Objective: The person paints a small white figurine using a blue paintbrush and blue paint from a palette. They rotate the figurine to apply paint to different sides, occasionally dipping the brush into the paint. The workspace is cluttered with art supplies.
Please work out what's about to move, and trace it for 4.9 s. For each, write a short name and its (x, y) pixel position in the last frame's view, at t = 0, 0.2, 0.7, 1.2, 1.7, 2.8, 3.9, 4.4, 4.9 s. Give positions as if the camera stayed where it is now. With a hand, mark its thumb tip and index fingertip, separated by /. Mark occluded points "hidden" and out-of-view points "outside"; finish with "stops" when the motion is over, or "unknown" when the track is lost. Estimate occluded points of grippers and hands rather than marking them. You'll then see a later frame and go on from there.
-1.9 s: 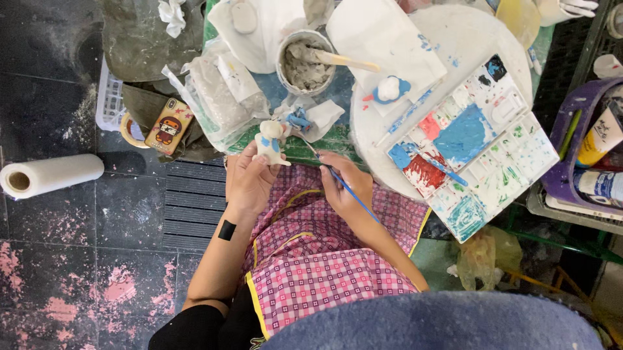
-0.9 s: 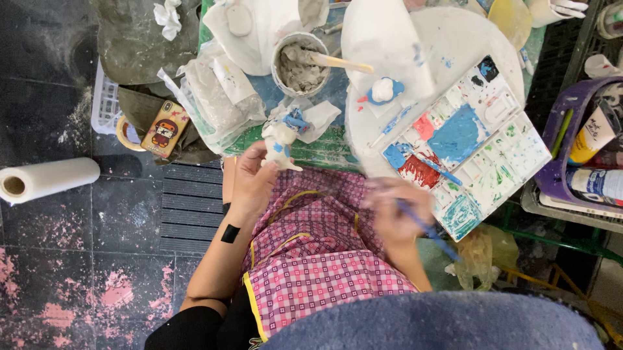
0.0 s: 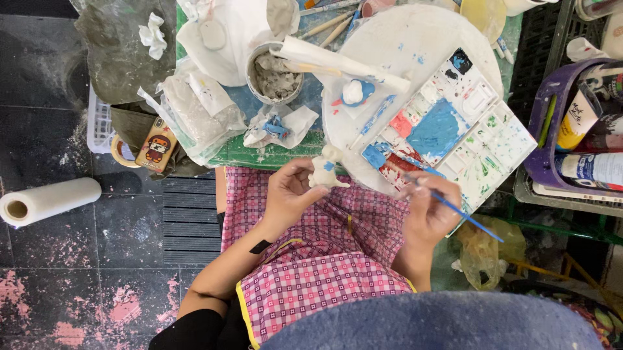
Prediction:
small white figurine with blue painted patches: (327, 168) (330, 172) (327, 175) (328, 176) (327, 176) (323, 176) (321, 176) (323, 178) (326, 182)
long thin blue paintbrush: (450, 205) (410, 220) (399, 219) (397, 214) (400, 217) (392, 219) (401, 213) (392, 223) (398, 222)
left hand: (324, 191)/(317, 168) (329, 194)/(319, 171) (333, 195)/(320, 171) (334, 196)/(320, 171) (334, 194)/(319, 170) (330, 195)/(314, 171) (324, 196)/(313, 171) (327, 197)/(316, 172) (333, 202)/(320, 175)
right hand: (418, 185)/(424, 183) (379, 202)/(392, 200) (368, 202)/(380, 200) (368, 198)/(381, 197) (372, 202)/(386, 199) (363, 199)/(375, 198) (377, 200)/(390, 197) (360, 205)/(372, 202) (366, 213)/(378, 199)

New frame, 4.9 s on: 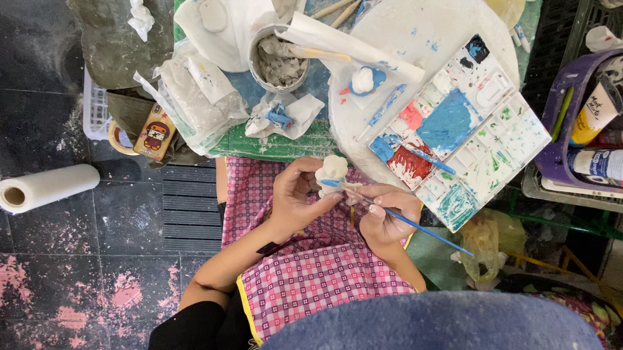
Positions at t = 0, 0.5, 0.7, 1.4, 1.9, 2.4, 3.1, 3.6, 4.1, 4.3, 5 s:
small white figurine with blue painted patches: (331, 176) (331, 176) (331, 177) (330, 175) (332, 176) (332, 177) (330, 176) (337, 165) (372, 149) (369, 152) (363, 162)
long thin blue paintbrush: (407, 221) (409, 218) (410, 218) (404, 230) (405, 234) (406, 231) (410, 223) (440, 211) (440, 211) (448, 219) (449, 231)
left hand: (338, 197)/(326, 169) (338, 197)/(324, 168) (337, 197)/(325, 169) (332, 196)/(327, 171) (334, 197)/(331, 172) (334, 199)/(330, 170) (336, 197)/(324, 170) (346, 186)/(332, 163) (370, 173)/(365, 138) (368, 176)/(361, 142) (366, 183)/(341, 156)
right hand: (373, 210)/(385, 196) (375, 206)/(389, 194) (377, 205)/(389, 192) (368, 209)/(380, 203) (369, 208)/(380, 205) (370, 206)/(378, 203) (375, 209)/(388, 201) (433, 201)/(421, 188) (409, 188)/(410, 181) (407, 193)/(410, 184) (397, 196)/(405, 188)

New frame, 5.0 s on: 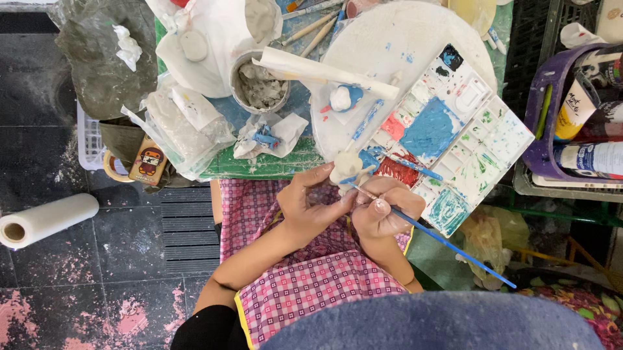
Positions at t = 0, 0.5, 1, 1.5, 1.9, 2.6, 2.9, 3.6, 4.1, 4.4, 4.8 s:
long thin blue paintbrush: (433, 234) (427, 233) (430, 233) (437, 230) (441, 227) (421, 236) (421, 235) (427, 234) (431, 232) (432, 238) (422, 240)
right hand: (380, 204)/(390, 194) (374, 201)/(377, 202) (384, 204)/(392, 194) (392, 203)/(396, 193) (399, 200)/(400, 188) (379, 212)/(381, 198) (379, 208)/(385, 195) (386, 204)/(390, 194) (391, 202)/(393, 193) (391, 207)/(394, 197) (371, 209)/(382, 200)

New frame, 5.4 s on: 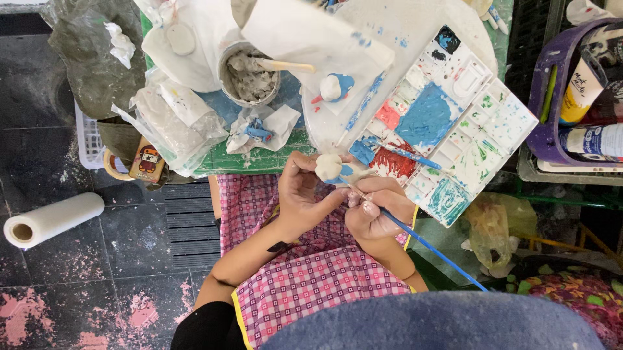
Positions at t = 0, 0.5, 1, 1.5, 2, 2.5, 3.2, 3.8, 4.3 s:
long thin blue paintbrush: (417, 237) (420, 240) (423, 237) (430, 229) (434, 225) (434, 229) (411, 238) (399, 241) (390, 243)
right hand: (365, 200)/(375, 197) (363, 208)/(374, 198) (366, 203)/(373, 194) (369, 205)/(376, 190) (372, 197)/(379, 186) (374, 196)/(381, 185) (362, 202)/(371, 194) (358, 205)/(368, 199) (352, 207)/(367, 203)

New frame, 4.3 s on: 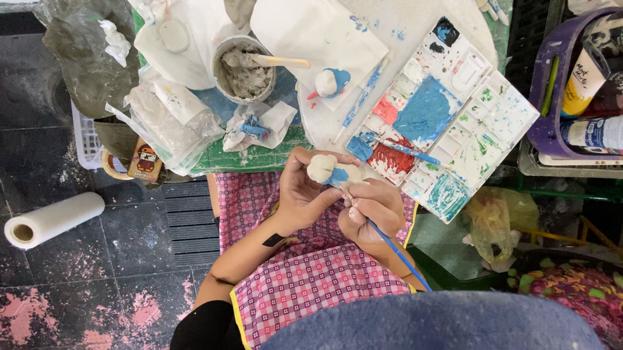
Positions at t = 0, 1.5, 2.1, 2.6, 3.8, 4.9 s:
small white figurine with blue painted patches: (332, 172) (333, 172) (333, 171) (331, 167) (324, 159) (328, 164)
long thin blue paintbrush: (387, 241) (390, 238) (397, 238) (406, 228) (411, 212) (424, 187)
left hand: (341, 191)/(318, 166) (341, 190)/(317, 166) (339, 190)/(315, 164) (337, 185)/(310, 165) (332, 178)/(302, 159) (337, 181)/(307, 165)
right hand: (349, 205)/(363, 201) (352, 205)/(364, 198) (350, 203)/(358, 197) (351, 203)/(357, 195) (364, 195)/(372, 181) (378, 175)/(378, 167)

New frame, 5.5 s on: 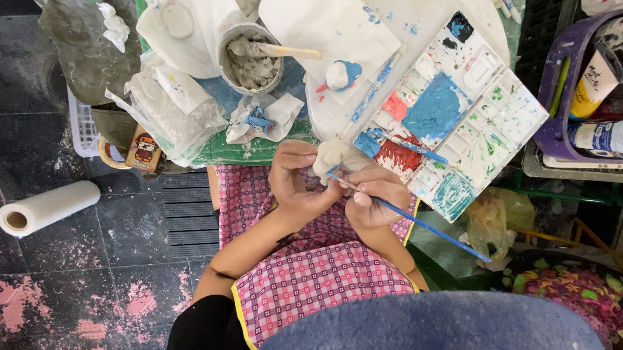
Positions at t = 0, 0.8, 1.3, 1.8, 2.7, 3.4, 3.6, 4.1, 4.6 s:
small white figurine with blue painted patches: (332, 159) (330, 157) (329, 162) (325, 160) (338, 157) (337, 161) (325, 150) (310, 140) (339, 158)
long thin blue paintbrush: (409, 217) (410, 204) (416, 202) (424, 195) (386, 198) (385, 193) (404, 192) hidden hidden
left hand: (340, 176)/(309, 160) (337, 166)/(309, 159) (343, 169)/(314, 165) (335, 167)/(306, 162) (323, 167)/(319, 156) (320, 163)/(337, 140) (311, 157)/(321, 135) (302, 152)/(305, 127) (329, 173)/(334, 151)
right hand: (358, 195)/(370, 183) (366, 189)/(375, 176) (372, 179)/(381, 172) (395, 180)/(393, 171) (349, 174)/(379, 157) (338, 182)/(375, 158) (383, 173)/(403, 159) (460, 151)/(455, 178) (430, 143)/(419, 176)

